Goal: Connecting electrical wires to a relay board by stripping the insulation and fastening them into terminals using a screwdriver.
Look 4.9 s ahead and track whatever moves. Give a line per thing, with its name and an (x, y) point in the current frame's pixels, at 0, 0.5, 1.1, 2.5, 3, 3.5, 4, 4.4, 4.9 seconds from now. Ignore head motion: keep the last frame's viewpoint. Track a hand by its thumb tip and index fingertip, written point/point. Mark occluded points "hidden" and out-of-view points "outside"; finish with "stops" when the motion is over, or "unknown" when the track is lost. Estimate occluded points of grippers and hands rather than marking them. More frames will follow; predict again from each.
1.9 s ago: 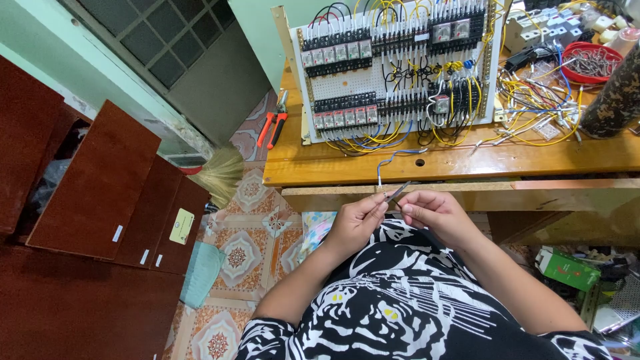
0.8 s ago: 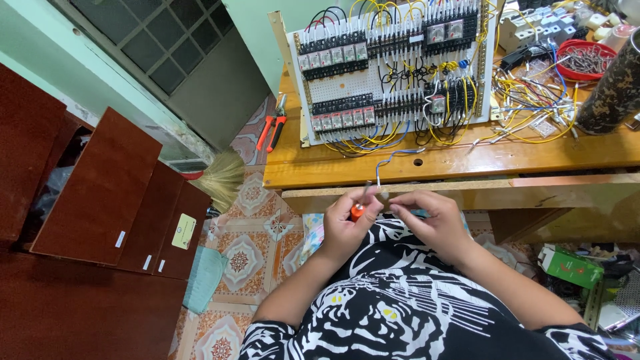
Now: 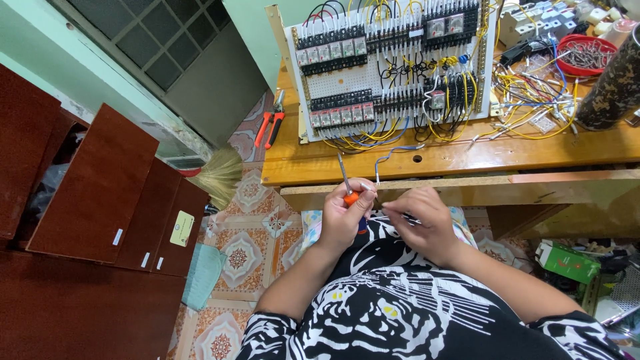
orange and blue screwdriver: (351, 199) (350, 198) (344, 192) (354, 202) (354, 203) (348, 195) (341, 192) (337, 191) (338, 178)
short blue wire: (391, 151) (391, 151) (391, 151) (391, 151) (384, 156) (374, 180) (390, 191) (398, 191) (397, 165)
short black wire with white ends: (378, 204) (376, 203) (368, 192) (538, 74) hidden hidden hidden hidden hidden
left hand: (372, 190)/(372, 192) (370, 189)/(372, 188) (356, 183)/(357, 184) (349, 181)/(367, 179) (364, 191)/(373, 180) (368, 184)/(372, 180) (374, 189)/(381, 178) (370, 187)/(379, 182) (371, 171)/(377, 170)
right hand: (387, 211)/(384, 208) (383, 213)/(383, 212) (380, 200)/(380, 199) (543, 82)/(539, 81) (389, 156)/(387, 151) (390, 179)/(383, 179) (403, 198)/(394, 203) (424, 202)/(422, 200) (435, 154)/(430, 158)

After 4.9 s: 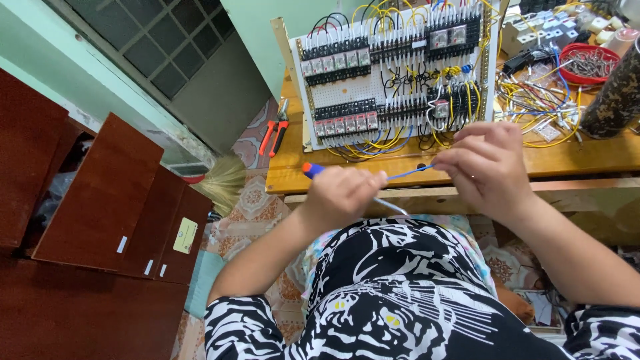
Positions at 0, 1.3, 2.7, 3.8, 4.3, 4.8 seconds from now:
orange and blue screwdriver: (345, 186) (357, 198) (334, 197) (310, 173) (352, 203) (356, 57)
short blue wire: (406, 174) (399, 172) (540, 88) hidden hidden hidden
left hand: (378, 179)/(385, 178) (383, 184)/(382, 188) (351, 190)/(355, 179) (311, 150)/(294, 125) (354, 216)/(342, 187) (360, 61)/(353, 42)
right hand: (442, 162)/(437, 166) (426, 161)/(425, 161) (548, 86)/(552, 89) (482, 67)/(497, 49) (386, 81)/(388, 82) (374, 78)/(382, 82)

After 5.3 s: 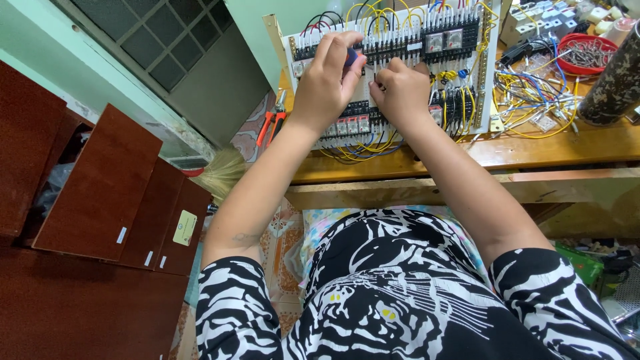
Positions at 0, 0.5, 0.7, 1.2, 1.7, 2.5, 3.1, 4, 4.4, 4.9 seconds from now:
orange and blue screwdriver: (354, 58) (356, 62) (355, 59) (357, 56) (364, 55) (376, 58) (380, 71) (381, 68) (363, 81) (352, 107)
left hand: (363, 61)/(359, 39) (360, 63)/(357, 42) (357, 60)/(355, 41) (360, 59)/(357, 40) (368, 59)/(371, 43) (371, 72)/(389, 60) (378, 76)/(392, 42) (388, 63)/(374, 57) (369, 88)/(358, 79) (359, 112)/(352, 102)
right hand: (371, 81)/(379, 84) (372, 80)/(380, 84) (374, 77)/(382, 87) (377, 78)/(382, 86) (378, 78)/(382, 87) (375, 78)/(370, 71) (380, 78)/(380, 86) (383, 83)/(391, 92) (385, 95)/(388, 95) (385, 79)/(394, 66)

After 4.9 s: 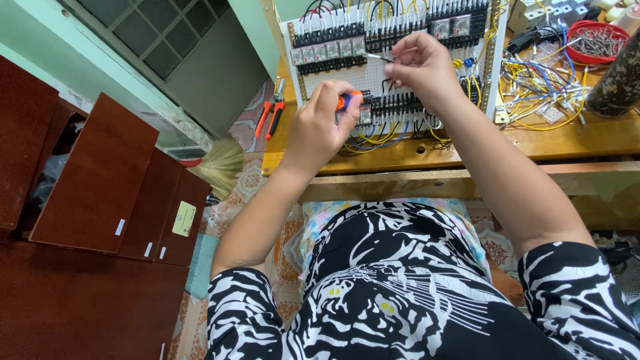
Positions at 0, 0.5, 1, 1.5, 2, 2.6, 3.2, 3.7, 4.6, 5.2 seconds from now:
orange and blue screwdriver: (351, 98) (372, 111) (380, 116) (383, 124) (380, 121) (379, 122) (363, 125) (331, 197) (379, 202) (378, 216)
short black wire with white ends: (388, 68) (386, 74) (387, 77) (388, 77) (384, 74) (378, 78) (404, 71) (406, 167) (402, 185) (410, 193)
left hand: (358, 103)/(351, 93) (378, 115)/(372, 106) (379, 127)/(387, 113) (399, 131)/(384, 110) (392, 137)/(381, 126) (415, 126)/(390, 118) (371, 132)/(358, 120) (350, 201)/(352, 180) (402, 188)/(411, 177) (395, 204)/(398, 202)
right hand: (386, 68)/(395, 54) (382, 66)/(393, 59) (385, 67)/(391, 61) (387, 67)/(392, 63) (382, 60)/(387, 59) (372, 60)/(374, 63) (408, 57)/(412, 55) (392, 146)/(395, 136) (404, 186)/(405, 181) (420, 184)/(422, 184)

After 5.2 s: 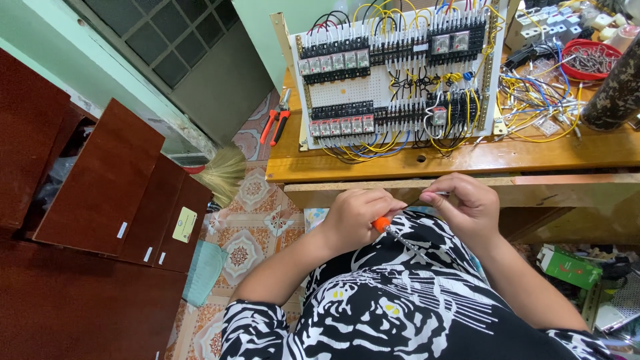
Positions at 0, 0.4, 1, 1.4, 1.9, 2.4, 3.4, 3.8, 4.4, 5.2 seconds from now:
orange and blue screwdriver: (381, 224) (371, 231) (360, 219) (372, 215) (383, 226) (392, 240) (348, 202) (350, 199) (371, 209) (355, 151)
short black wire with white ends: (413, 202) (415, 200) (420, 192) (422, 186) (406, 195) (430, 203) (415, 189) (421, 190) (554, 68) hidden
left hand: (398, 212)/(401, 210) (388, 219)/(391, 215) (373, 203)/(384, 195) (375, 194)/(388, 187) (398, 207)/(399, 196) (414, 224)/(409, 226) (376, 188)/(380, 176) (381, 193)/(382, 183) (395, 217)/(398, 210) (343, 164)/(339, 156)
right hand: (423, 193)/(425, 194) (433, 186)/(436, 185) (453, 192)/(460, 192) (450, 200)/(449, 172) (417, 205)/(406, 197) (458, 188)/(452, 185) (453, 197)/(450, 191) (462, 195)/(459, 191) (568, 69)/(559, 67) (516, 52)/(510, 41)

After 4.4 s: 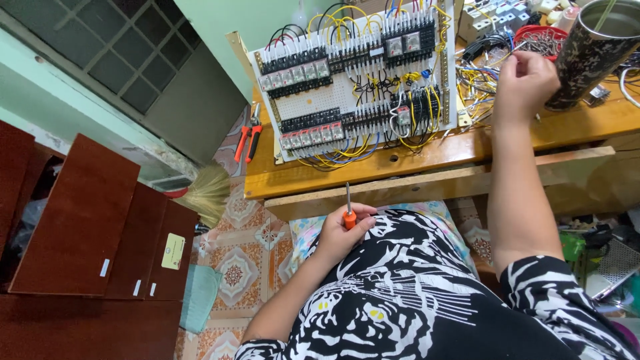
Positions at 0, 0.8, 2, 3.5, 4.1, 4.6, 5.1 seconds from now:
orange and blue screwdriver: (349, 216) (321, 163) hidden (338, 72) (333, 136) (349, 154) (348, 133)
left hand: (373, 221)/(375, 213) (310, 177)/(306, 170) (348, 91)/(353, 69) (343, 81)/(338, 53) (338, 150)/(323, 134) (359, 155)/(353, 140) (359, 145)/(359, 126)
right hand: (516, 58)/(508, 56) (462, 49)/(454, 39) (359, 82)/(364, 88) (356, 92)/(353, 78) (356, 105)/(350, 97) stops

